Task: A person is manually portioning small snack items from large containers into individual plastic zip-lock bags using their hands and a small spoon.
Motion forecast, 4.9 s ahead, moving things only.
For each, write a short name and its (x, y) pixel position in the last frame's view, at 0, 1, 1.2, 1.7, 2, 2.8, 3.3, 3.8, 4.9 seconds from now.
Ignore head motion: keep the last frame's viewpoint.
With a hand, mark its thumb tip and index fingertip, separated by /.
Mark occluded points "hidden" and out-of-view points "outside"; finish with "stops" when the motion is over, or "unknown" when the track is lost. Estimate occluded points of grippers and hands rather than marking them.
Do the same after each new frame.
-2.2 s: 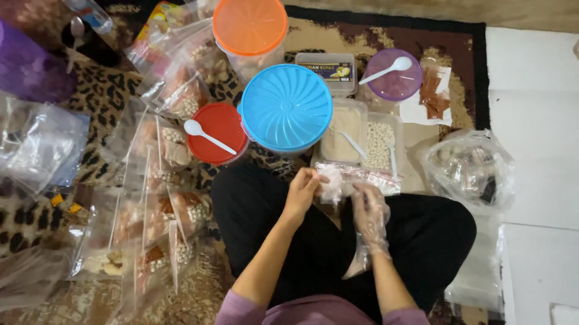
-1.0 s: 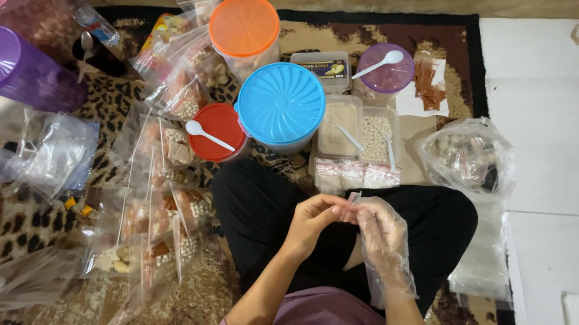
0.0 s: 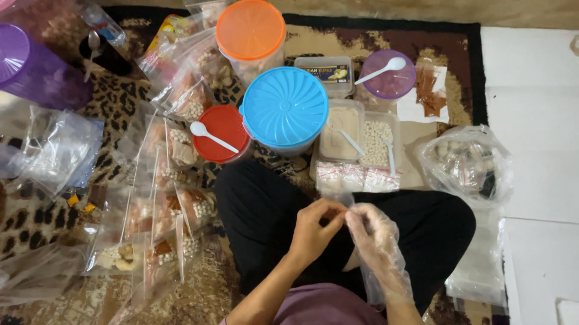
small clear zip-lock bag: (340, 204) (346, 195) (347, 194) (346, 184) (349, 185) (349, 176) (350, 167) (340, 179) (339, 169)
left hand: (345, 215)/(346, 212) (355, 210)/(352, 183) (354, 210)/(354, 182) (355, 199)/(357, 172) (354, 200)/(355, 176) (342, 187)/(344, 169) (329, 165)/(340, 157) (349, 188)/(352, 159) (312, 159)/(322, 157)
right hand: (349, 215)/(346, 219) (357, 203)/(357, 198) (359, 200)/(357, 193) (352, 182)/(361, 182) (342, 183)/(354, 176) (351, 177)/(356, 165) (366, 179)/(367, 170) (346, 187)/(336, 167) (365, 162)/(357, 159)

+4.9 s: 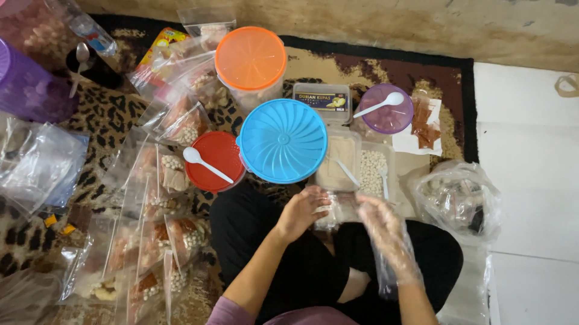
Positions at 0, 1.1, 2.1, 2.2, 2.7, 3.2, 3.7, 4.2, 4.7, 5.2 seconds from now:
small clear zip-lock bag: (337, 208) (322, 210) (317, 205) (317, 204) (312, 195) (307, 187) (310, 186) (312, 187) (313, 187) (327, 180)
clear rectangular container lid: (339, 159) (338, 157) (296, 134) (298, 135) (288, 130) stops
white plastic spoon: (346, 171) (346, 171) (346, 171) (346, 171) (346, 171) (346, 171) (343, 177) (341, 184) (365, 175) (374, 175)
left hand: (309, 193)/(319, 191) (302, 186)/(322, 188) (321, 189)/(320, 191) (322, 192)/(317, 191) (300, 174)/(294, 174) (311, 182)/(303, 179) (319, 185)/(312, 179) (320, 186)/(314, 179) (324, 185)/(314, 175) (338, 183)/(330, 168)
right hand: (364, 209)/(355, 200) (358, 181)/(359, 183) (313, 162)/(324, 150) (320, 159)/(333, 150) (296, 157)/(313, 148) (351, 189)/(352, 182) (364, 165)/(367, 165) (346, 203)/(350, 198) (353, 162)/(345, 162) (395, 173)/(381, 172)

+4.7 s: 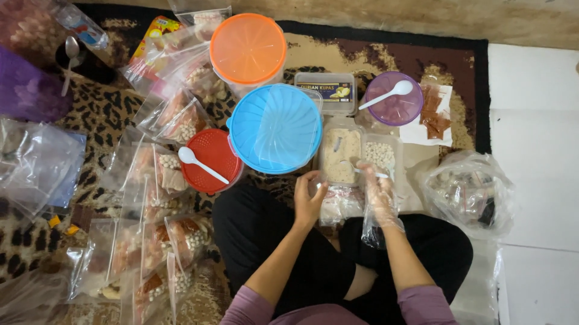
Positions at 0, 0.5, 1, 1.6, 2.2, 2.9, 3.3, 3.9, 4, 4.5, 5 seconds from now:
small clear zip-lock bag: (317, 185) (331, 178) (334, 178) (329, 178) (327, 176) (334, 177) (333, 176) (329, 176) stops
white plastic spoon: (371, 173) (381, 172) (364, 173) (373, 172) (376, 177) (355, 174) (353, 175) (365, 172) (373, 169) (370, 176) (380, 173)
left hand: (328, 184)/(318, 173) (343, 181)/(334, 165) (345, 183)/(337, 164) (339, 180)/(330, 163) (338, 176)/(330, 158) (343, 181)/(335, 163) (343, 183)/(333, 161) (344, 180)/(334, 160) (339, 178)/(329, 159) (336, 173)/(322, 154) (339, 179)/(331, 159)
right hand: (358, 160)/(350, 159) (402, 169)/(388, 169) (365, 164)/(354, 165) (384, 167)/(369, 168) (390, 175)/(377, 173) (353, 167)/(349, 166) (346, 171)/(343, 171) (375, 167)/(365, 167) (389, 164)/(377, 164) (372, 171)/(363, 167) (398, 171)/(387, 167)

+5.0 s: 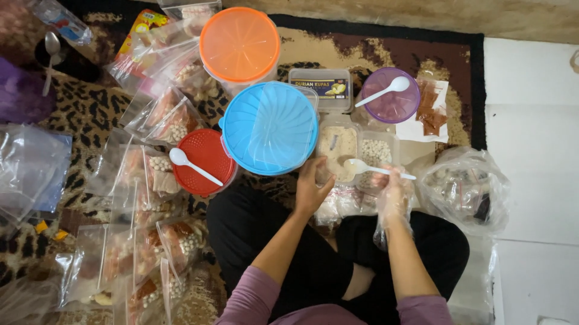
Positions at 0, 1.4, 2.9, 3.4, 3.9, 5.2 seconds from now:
white plastic spoon: (376, 171) (359, 168) (360, 162) (363, 172) (373, 173) (361, 174)
right hand: (395, 169)/(383, 165) (368, 165)/(358, 162) (363, 161)/(359, 160) (365, 170)/(358, 169) (386, 169)/(376, 169) (369, 169)/(363, 166)

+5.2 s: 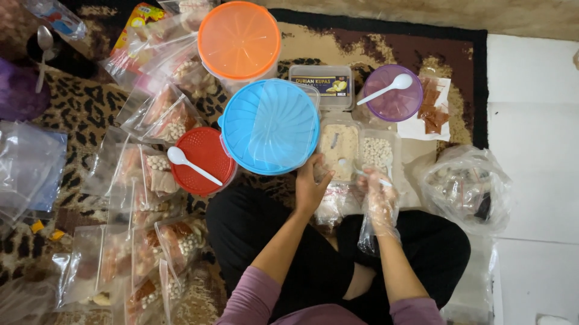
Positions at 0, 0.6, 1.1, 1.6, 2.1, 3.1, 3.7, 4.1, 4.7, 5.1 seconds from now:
small clear zip-lock bag: (320, 170) (323, 172) (323, 173) (324, 174) (325, 179) (333, 182) (348, 214) (362, 234) (355, 243) (355, 237)
white plastic spoon: (363, 173) (375, 170) (369, 166) (339, 163) stops
left hand: (334, 173)/(321, 155) (337, 177)/(326, 158) (337, 176)/(324, 156) (338, 177)/(325, 159) (329, 177)/(324, 172) (343, 190)/(332, 172) (352, 210)/(347, 196) (366, 246)/(364, 228) (352, 242)/(345, 250) (358, 246)/(346, 246)
right hand: (371, 169)/(364, 165) (391, 168)/(382, 167) (379, 169)/(372, 164) (351, 188)/(349, 183) (332, 187)/(337, 190) (342, 180)/(342, 178) (355, 228)/(358, 217) (381, 242)/(382, 237) (384, 255)/(390, 231) (366, 250)/(362, 249)

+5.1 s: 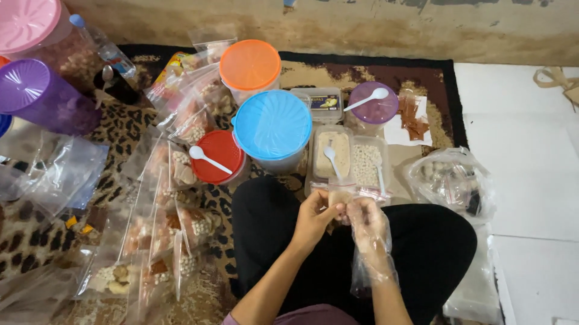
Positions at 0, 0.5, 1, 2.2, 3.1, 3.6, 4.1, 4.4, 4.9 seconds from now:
small clear zip-lock bag: (340, 197) (343, 197) (347, 197) (343, 203) (343, 209) stops
left hand: (343, 204)/(334, 206) (339, 199)/(339, 200) (345, 199)/(344, 194) (342, 197)/(342, 198) (341, 199)/(341, 201) (340, 196)/(341, 201) (337, 200)/(336, 203) (338, 198)/(336, 200) (341, 200)/(338, 205)
right hand: (349, 203)/(348, 209) (346, 201)/(345, 205) (352, 198)/(349, 200) (348, 196)/(345, 197) (349, 200)/(347, 202) (349, 199)/(348, 205) stops

